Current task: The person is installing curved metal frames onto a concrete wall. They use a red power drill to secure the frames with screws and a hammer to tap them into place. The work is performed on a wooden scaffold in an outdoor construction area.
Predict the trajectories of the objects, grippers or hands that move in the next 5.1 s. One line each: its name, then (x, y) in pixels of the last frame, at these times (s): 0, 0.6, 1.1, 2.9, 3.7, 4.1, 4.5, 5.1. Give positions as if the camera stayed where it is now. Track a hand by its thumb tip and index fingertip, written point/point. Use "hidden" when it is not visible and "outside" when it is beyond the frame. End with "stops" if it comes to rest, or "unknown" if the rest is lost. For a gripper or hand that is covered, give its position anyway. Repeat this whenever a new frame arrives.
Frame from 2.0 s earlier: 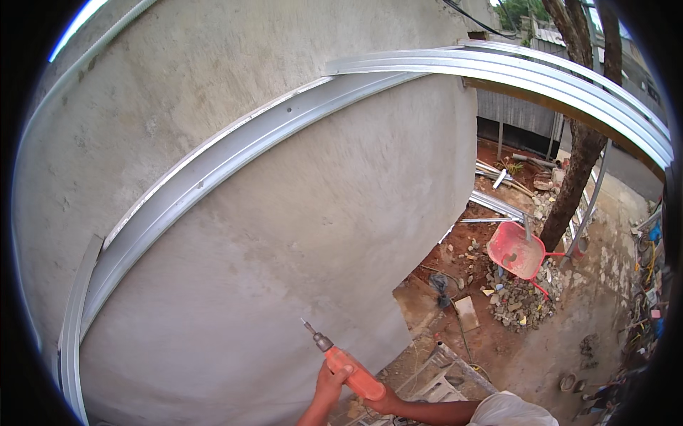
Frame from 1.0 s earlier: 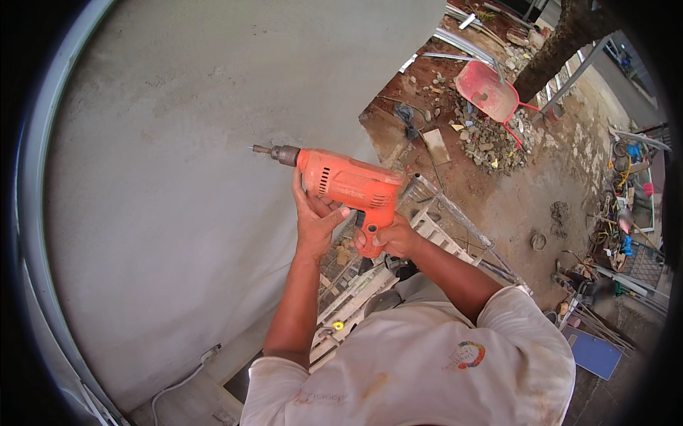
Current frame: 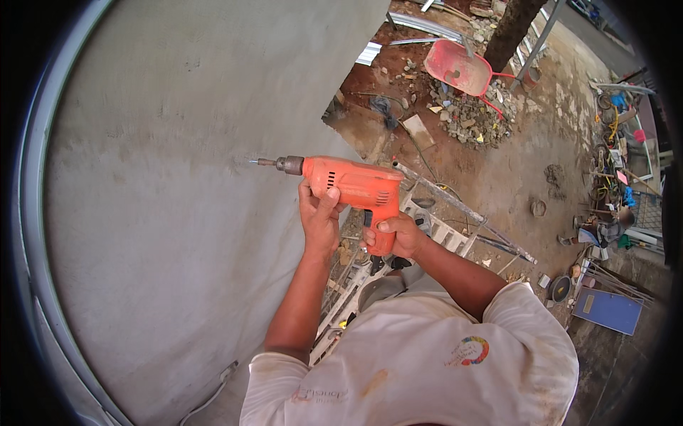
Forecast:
red power drill: (350, 184) (379, 169) (460, 136) (555, 151) (564, 142) (604, 101) hidden hidden
left hand: (331, 188)/(323, 175) (360, 176)/(349, 150) (133, 31)/(94, 22) unknown
right hand: (381, 225)/(364, 214) (396, 207)/(393, 186) (471, 164)/(470, 156) (549, 174)/(546, 172) (556, 166)/(552, 165) (594, 138)/(588, 130) (624, 68)/(618, 53) unknown

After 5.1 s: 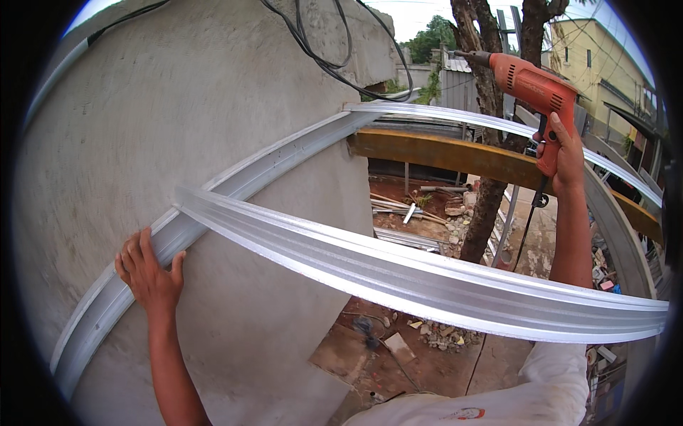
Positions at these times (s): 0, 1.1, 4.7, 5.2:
red power drill: (533, 87) (385, 55) hidden (385, 49)
left hand: (178, 254)/(145, 228) (180, 256)/(142, 236) (410, 125)/(408, 128) (415, 125)/(413, 127)
right hand: (555, 112)/(548, 114) (398, 52)/(408, 59) (420, 38)/(422, 36) (410, 28)/(411, 25)

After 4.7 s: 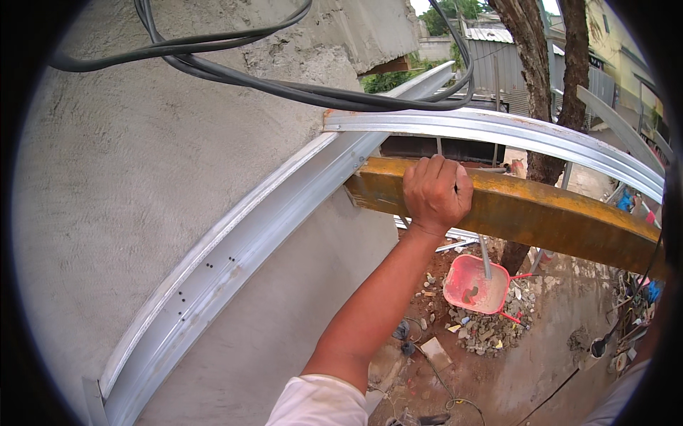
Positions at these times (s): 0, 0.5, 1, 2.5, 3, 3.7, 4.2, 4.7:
red power drill: hidden outside outside (338, 20) (319, 28) (317, 37) (331, 34) (332, 31)

